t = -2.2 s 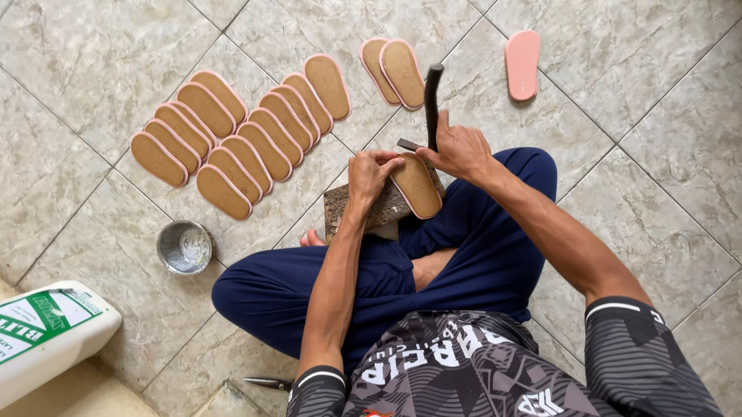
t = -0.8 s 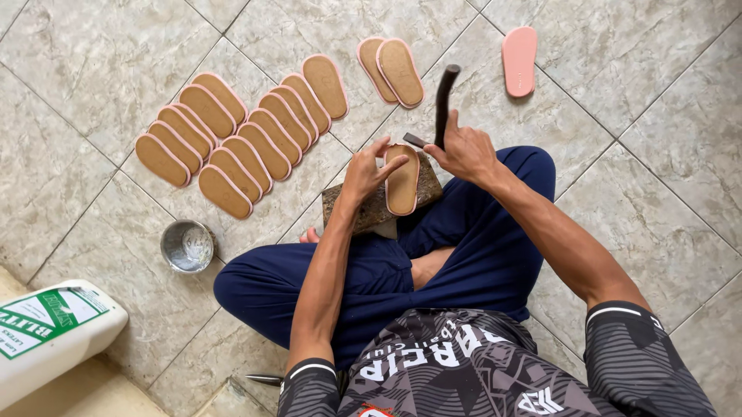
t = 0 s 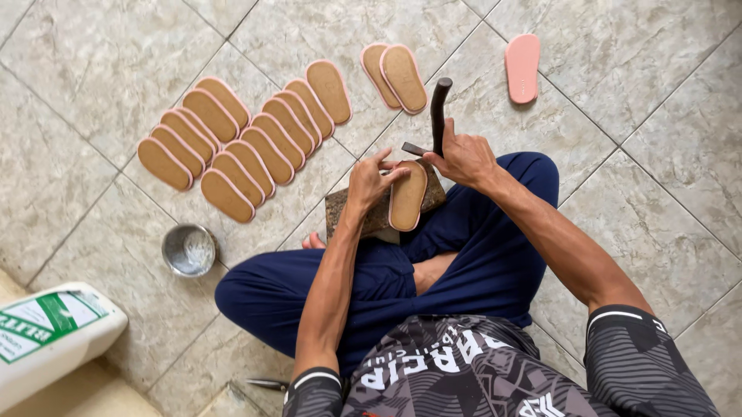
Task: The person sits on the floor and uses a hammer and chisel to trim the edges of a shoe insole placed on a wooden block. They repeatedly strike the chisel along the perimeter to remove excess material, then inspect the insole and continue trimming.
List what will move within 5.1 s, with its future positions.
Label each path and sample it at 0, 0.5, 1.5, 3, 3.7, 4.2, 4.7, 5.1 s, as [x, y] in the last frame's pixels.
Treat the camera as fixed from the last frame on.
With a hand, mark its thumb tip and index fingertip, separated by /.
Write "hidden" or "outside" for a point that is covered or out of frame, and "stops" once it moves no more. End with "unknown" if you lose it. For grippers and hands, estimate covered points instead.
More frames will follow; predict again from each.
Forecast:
dark-handled hammer with chisel-shaped head: [437, 120] [428, 123] [447, 121] [437, 131] [431, 127] [430, 121] [444, 116] [419, 126]
right hand: [421, 155]/[447, 114] [417, 158]/[439, 117] [428, 157]/[457, 126] [426, 160]/[450, 124] [428, 159]/[439, 115] [428, 154]/[444, 112] [435, 149]/[452, 106] [424, 158]/[431, 116]

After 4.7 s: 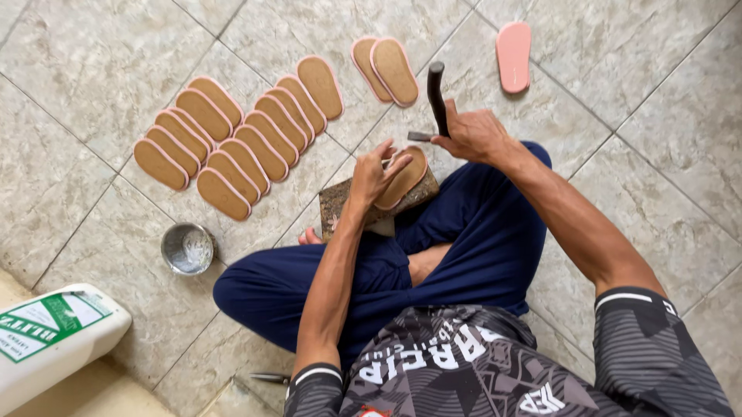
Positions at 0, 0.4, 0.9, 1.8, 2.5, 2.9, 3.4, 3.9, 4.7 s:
dark-handled hammer with chisel-shaped head: [438, 107] [414, 117] [453, 105] [433, 105] [432, 106] [408, 116] [417, 106] [413, 121] [431, 112]
right hand: [430, 140]/[446, 96] [419, 149]/[426, 106] [429, 139]/[463, 92] [426, 141]/[447, 107] [427, 139]/[444, 96] [415, 146]/[425, 111] [417, 142]/[432, 107] [421, 151]/[432, 112] [430, 149]/[448, 113]

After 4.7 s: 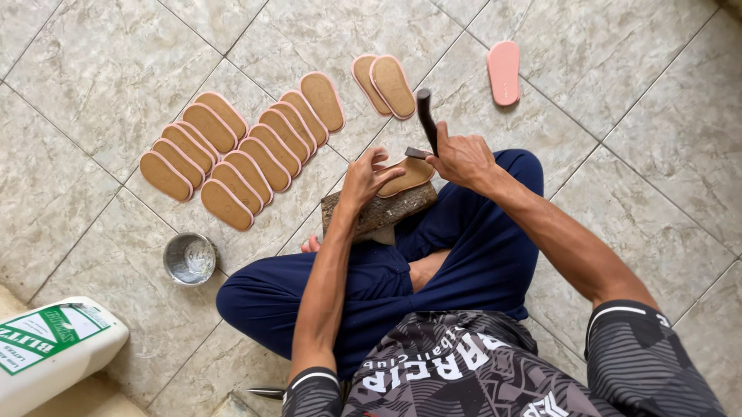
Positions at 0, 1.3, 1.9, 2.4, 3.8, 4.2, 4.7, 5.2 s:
dark-handled hammer with chisel-shaped head: [429, 125] [410, 138] [419, 129] [427, 129] [420, 126] [415, 127] [412, 134] [420, 124]
right hand: [429, 160]/[445, 126] [410, 167]/[425, 131] [412, 162]/[433, 128] [417, 162]/[441, 127] [412, 161]/[432, 121] [406, 162]/[429, 124] [410, 168]/[426, 126] [411, 161]/[433, 118]

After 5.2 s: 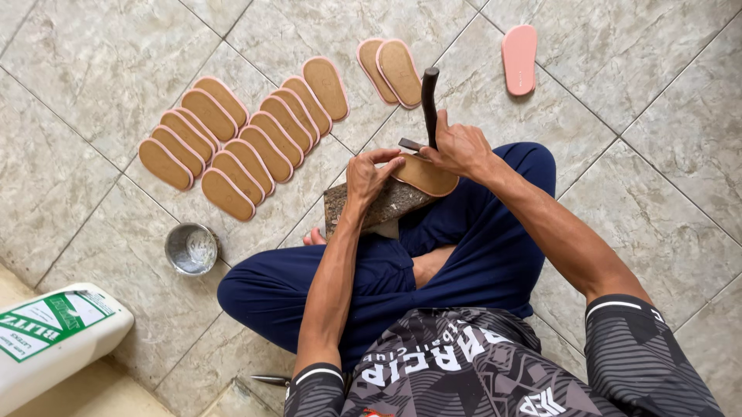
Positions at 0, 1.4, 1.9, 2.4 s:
dark-handled hammer with chisel-shaped head: [430, 111] [405, 104] stops
right hand: [419, 150]/[444, 105] [411, 148]/[427, 112] [417, 146]/[426, 103] [406, 148]/[423, 110]

